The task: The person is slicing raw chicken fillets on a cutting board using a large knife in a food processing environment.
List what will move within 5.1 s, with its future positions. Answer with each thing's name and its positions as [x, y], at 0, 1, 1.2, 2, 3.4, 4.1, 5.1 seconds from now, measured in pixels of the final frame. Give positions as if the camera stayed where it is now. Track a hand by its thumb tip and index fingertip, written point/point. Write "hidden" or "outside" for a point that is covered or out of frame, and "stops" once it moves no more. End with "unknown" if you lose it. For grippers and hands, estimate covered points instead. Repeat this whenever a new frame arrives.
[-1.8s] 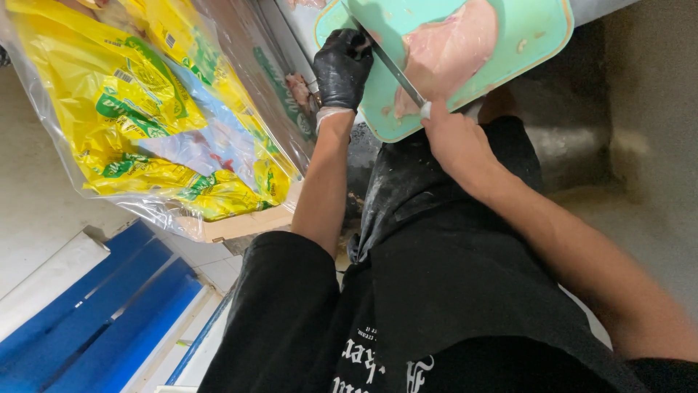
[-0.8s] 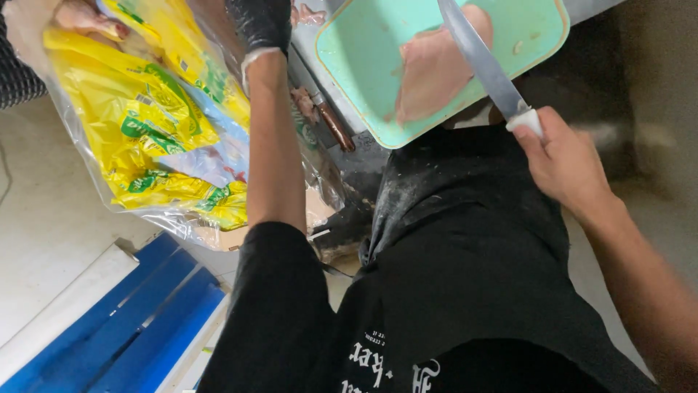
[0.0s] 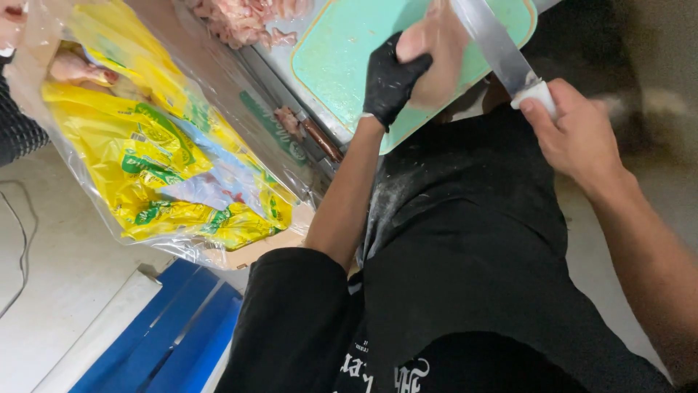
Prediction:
large white-handled knife: [505, 57] [484, 68] [482, 65] [524, 83] [545, 26] [496, 62] [488, 94]
large raw chicken breast: [438, 50] [434, 22] [437, 22] [443, 1] hidden [425, 24] [449, 31]
left hand: [429, 56]/[423, 41] [441, 69]/[438, 42] [436, 61]/[437, 46] [400, 52]/[412, 39] unknown
right hand: [529, 100]/[544, 109] [523, 109]/[550, 98] [520, 105]/[547, 96] [574, 139]/[600, 135] [568, 81]/[575, 86] [526, 100]/[528, 110] [507, 131]/[508, 139]

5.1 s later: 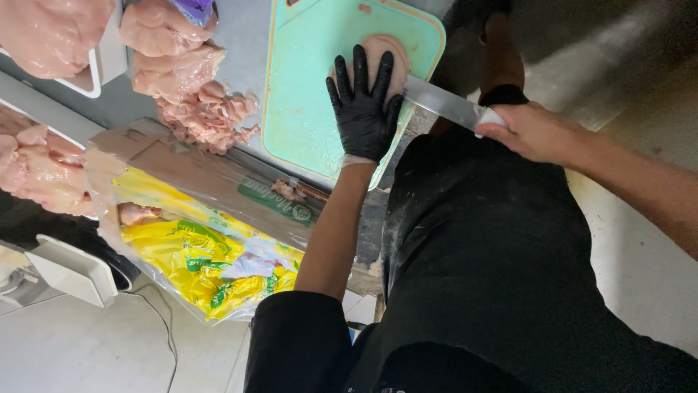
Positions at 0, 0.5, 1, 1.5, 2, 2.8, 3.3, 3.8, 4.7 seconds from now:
large white-handled knife: [445, 104] [412, 93] [406, 107] [412, 129] [419, 188] [388, 175] [440, 78] [416, 65] [398, 83]
large raw chicken breast: [376, 72] [374, 68] [372, 71] [378, 79] [372, 97] [372, 97] [377, 86] [372, 83] [355, 87]
thin raw chicken slice: hidden hidden hidden hidden [361, 60] [266, 146] [288, 133] stops
left hand: [400, 93]/[388, 56] [401, 88]/[385, 53] [402, 91]/[383, 54] [419, 102]/[389, 57] [358, 79]/[343, 56] [261, 152]/[244, 152] [394, 89]/[380, 52] [393, 91]/[377, 51] [378, 82]/[363, 49]
right hand: [479, 131]/[488, 136] [435, 117]/[451, 124] [430, 124]/[448, 125] [428, 147]/[441, 151] [462, 198]/[476, 204] [422, 181]/[439, 184] [474, 121]/[483, 130] [446, 96]/[459, 111] [427, 104]/[443, 110]

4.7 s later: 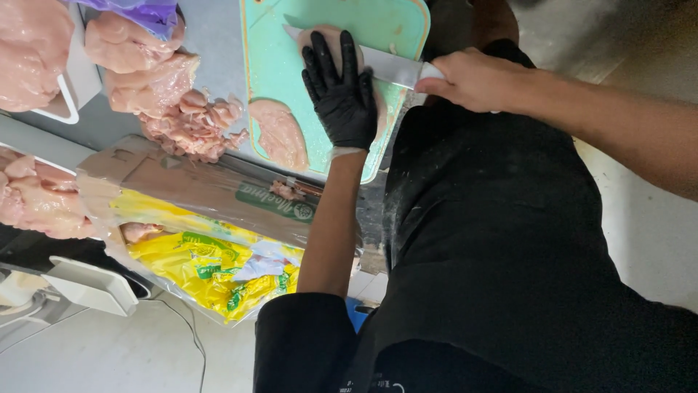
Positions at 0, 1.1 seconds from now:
large white-handled knife: [387, 68] [398, 77]
large raw chicken breast: [342, 76] [359, 69]
left hand: [366, 69]/[346, 35] [388, 70]/[375, 32]

